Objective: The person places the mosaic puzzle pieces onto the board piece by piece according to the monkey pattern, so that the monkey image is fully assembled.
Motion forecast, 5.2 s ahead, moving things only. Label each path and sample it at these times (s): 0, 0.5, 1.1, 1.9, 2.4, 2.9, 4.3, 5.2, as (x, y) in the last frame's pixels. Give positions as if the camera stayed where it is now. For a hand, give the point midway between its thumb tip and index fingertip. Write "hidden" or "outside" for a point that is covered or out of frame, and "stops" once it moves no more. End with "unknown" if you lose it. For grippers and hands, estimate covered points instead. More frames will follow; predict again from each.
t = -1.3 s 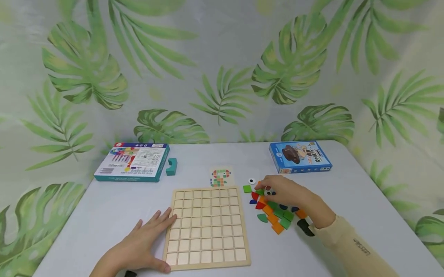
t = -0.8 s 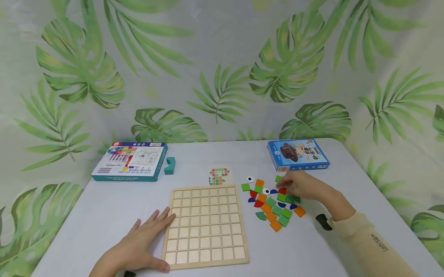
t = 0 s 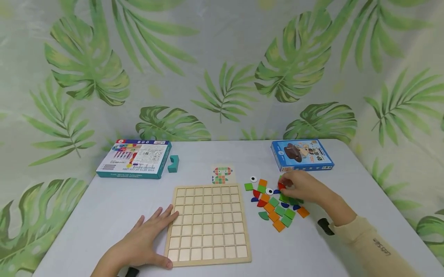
red quarter-circle tile: (281, 185) (233, 193) (227, 196) stops
right hand: (281, 189) (235, 195) (229, 197) (228, 198) (227, 198) (227, 199) (264, 188) (263, 190)

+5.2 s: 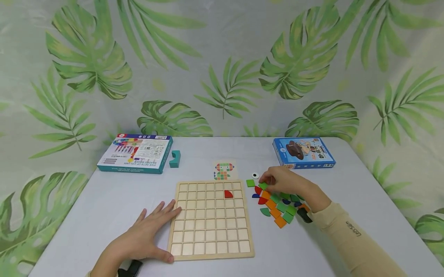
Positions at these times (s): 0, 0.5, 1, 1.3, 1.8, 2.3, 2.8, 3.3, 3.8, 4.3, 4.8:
light green square tile: (263, 186) (259, 182) (240, 182) (227, 187) (220, 193) stops
right hand: (265, 187) (261, 183) (241, 183) (229, 189) (222, 194) (221, 196) (221, 195) (229, 189) (265, 175) (283, 177) (284, 178)

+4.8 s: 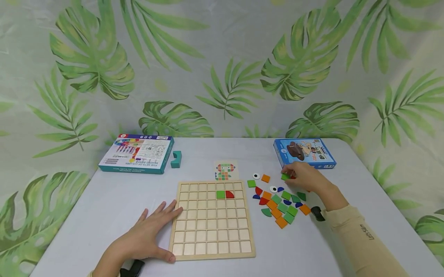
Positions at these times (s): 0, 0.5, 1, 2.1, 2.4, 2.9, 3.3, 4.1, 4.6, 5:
light green square tile: (285, 177) (282, 175) (272, 173) (226, 183) (218, 188) (212, 193) stops
right hand: (285, 178) (283, 176) (273, 175) (228, 184) (220, 189) (214, 194) (213, 196) (213, 196) (216, 194) (230, 184)

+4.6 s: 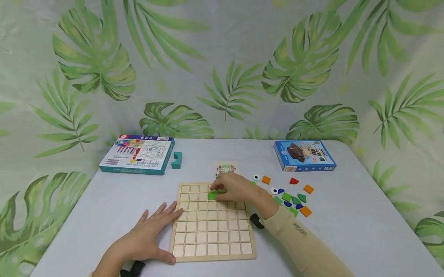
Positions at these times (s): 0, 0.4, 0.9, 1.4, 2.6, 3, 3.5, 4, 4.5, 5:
light green square tile: (253, 183) (253, 183) (253, 183) (251, 185) (249, 183) (238, 182) (217, 188) (202, 195) stops
right hand: (217, 195) (230, 185) (250, 178) (253, 183) (250, 184) (239, 183) (217, 188) (205, 196) stops

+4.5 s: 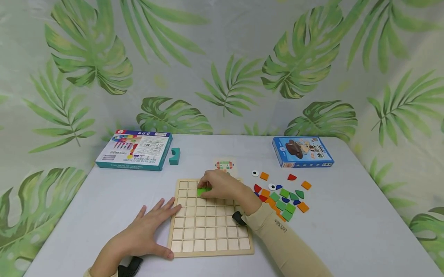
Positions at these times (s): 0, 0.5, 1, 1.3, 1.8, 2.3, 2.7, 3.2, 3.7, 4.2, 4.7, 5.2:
right hand: (203, 193) (203, 193) (204, 192) (216, 187) (252, 183) (259, 189) (258, 188) (257, 187) stops

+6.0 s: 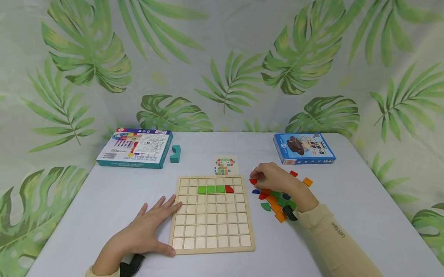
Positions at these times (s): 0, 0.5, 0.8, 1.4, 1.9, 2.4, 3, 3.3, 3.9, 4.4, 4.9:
red quarter-circle tile: (253, 181) (252, 181) (253, 182) (251, 180) (231, 178) (203, 186) (192, 189) stops
right hand: (255, 183) (253, 182) (254, 184) (255, 182) (234, 180) (208, 187) (196, 191) (197, 191) (197, 192) (197, 191) (216, 181)

